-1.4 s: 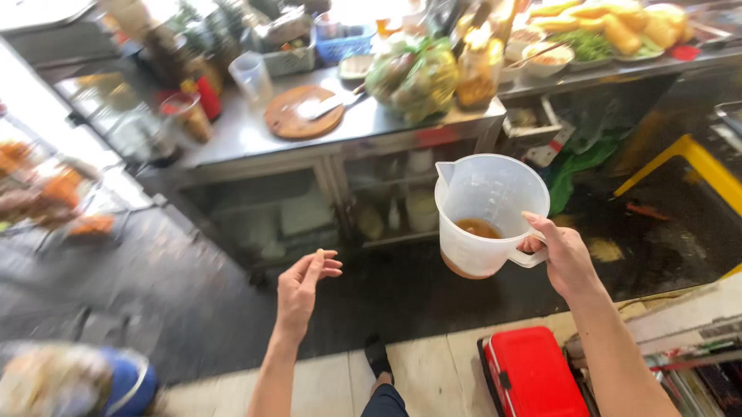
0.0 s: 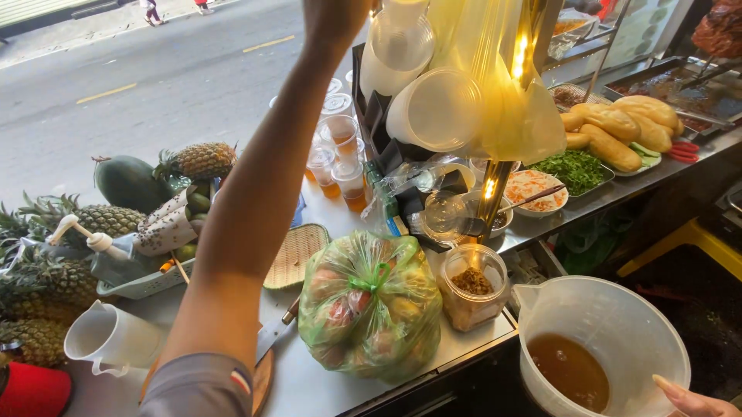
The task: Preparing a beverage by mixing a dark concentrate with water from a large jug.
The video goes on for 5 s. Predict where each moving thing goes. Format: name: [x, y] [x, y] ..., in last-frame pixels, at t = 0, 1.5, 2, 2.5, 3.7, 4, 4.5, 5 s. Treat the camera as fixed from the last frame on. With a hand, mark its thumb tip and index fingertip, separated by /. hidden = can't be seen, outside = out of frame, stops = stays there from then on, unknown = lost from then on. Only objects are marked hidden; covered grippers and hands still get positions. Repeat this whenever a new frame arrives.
translucent plastic measuring pitcher: [601, 353] hidden hidden hidden outside outside outside outside
clear plastic cup: hidden hidden [233, 288] outside outside outside outside outside
left hand: [392, 17]/[384, 7] [357, 0]/[355, 6] [177, 271]/[178, 240] outside outside outside outside outside

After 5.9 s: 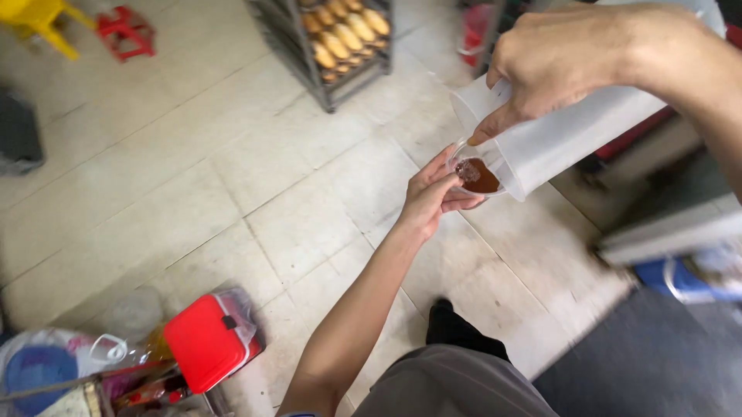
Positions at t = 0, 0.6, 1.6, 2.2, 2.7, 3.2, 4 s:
translucent plastic measuring pitcher: [568, 122] outside outside outside outside outside outside
clear plastic cup: [475, 173] [243, 39] outside outside outside outside outside
left hand: [458, 180]/[453, 147] [235, 41]/[224, 32] outside outside outside outside outside
right hand: [479, 141]/[546, 106] outside outside outside outside outside outside

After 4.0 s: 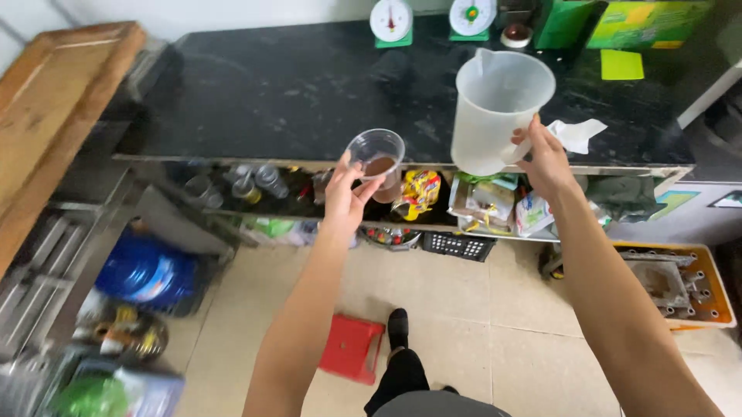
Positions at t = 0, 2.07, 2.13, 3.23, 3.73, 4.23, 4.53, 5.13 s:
translucent plastic measuring pitcher: [496, 112] hidden hidden hidden hidden hidden hidden [441, 60]
clear plastic cup: [378, 163] hidden hidden hidden hidden hidden hidden [357, 85]
cream plastic tub: hidden [311, 223] [311, 223] [337, 226] [326, 225] [327, 245] [323, 264] [379, 204]
round cream lid: hidden [311, 219] [311, 219] [336, 219] [326, 219] [326, 240] [320, 258] [378, 190]
right hand: [540, 118]/[521, 130] [321, 243]/[321, 247] [325, 242]/[325, 245] [342, 221]/[346, 222] [335, 220]/[338, 218] [342, 249]/[341, 251] [343, 270]/[342, 275] [422, 226]/[419, 226]

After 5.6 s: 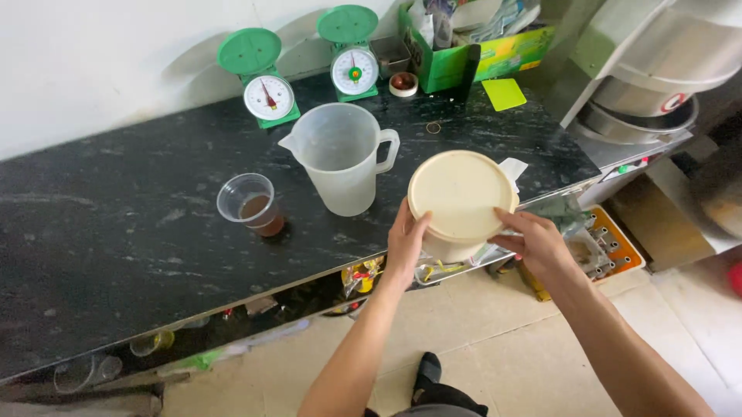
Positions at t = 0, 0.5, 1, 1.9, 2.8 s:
cream plastic tub: [459, 211] [458, 162] [456, 168] [449, 160] [449, 164]
round cream lid: [461, 196] [460, 144] [461, 136] [527, 142] [520, 142]
left hand: [430, 213]/[415, 192] [422, 140]/[420, 137] [418, 138]/[422, 133] [403, 216]/[394, 204] [352, 209]/[304, 194]
right hand: [503, 211]/[494, 217] [497, 158]/[494, 186] [496, 140]/[495, 157] [550, 151]/[538, 163] [492, 151]/[495, 153]

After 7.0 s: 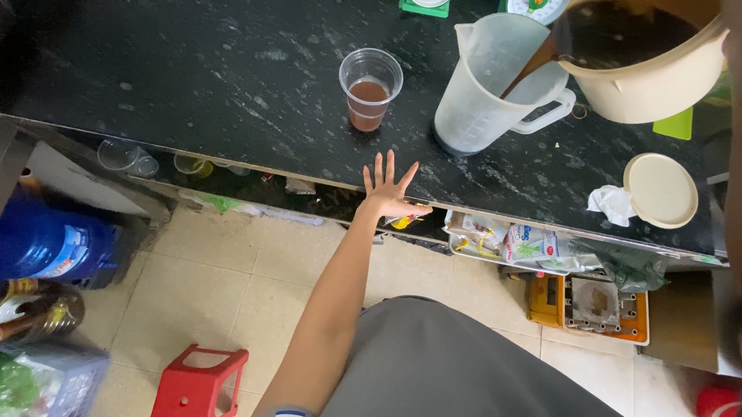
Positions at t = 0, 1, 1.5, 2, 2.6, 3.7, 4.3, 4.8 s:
cream plastic tub: hidden hidden hidden [667, 19] [655, 33] [683, 37] [651, 130] [620, 167]
left hand: [429, 217]/[415, 163] [429, 216]/[415, 162] [429, 214]/[415, 161] [479, 72]/[458, 106] outside [701, 44]/[662, 51] [595, 117]/[595, 102] [591, 113]/[597, 114]

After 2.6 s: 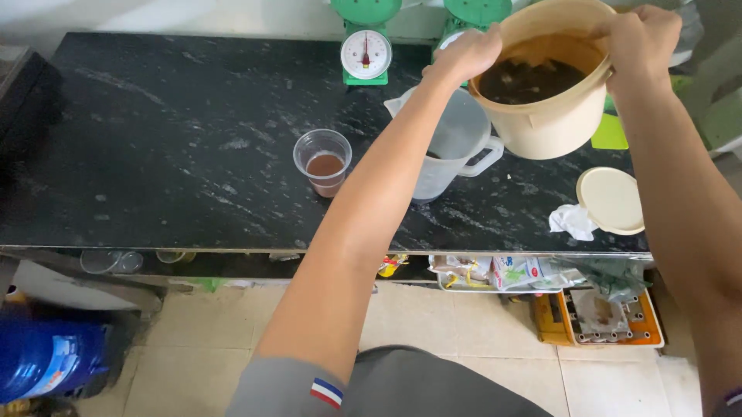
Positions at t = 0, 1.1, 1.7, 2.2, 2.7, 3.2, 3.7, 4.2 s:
cream plastic tub: [543, 81] [557, 86] [569, 154] [553, 189] [560, 186] [556, 185] [554, 187] [573, 186]
left hand: [493, 26]/[483, 41] [559, 97]/[541, 101] [507, 158]/[508, 144] [511, 151]/[521, 148] [520, 169]/[520, 166] [577, 220]/[556, 199] [519, 169]/[520, 160] [559, 173]/[554, 157]
right hand: [606, 35]/[610, 30] [610, 44]/[615, 49] [630, 139]/[630, 136] [597, 186]/[597, 186] [598, 184]/[605, 189] stops

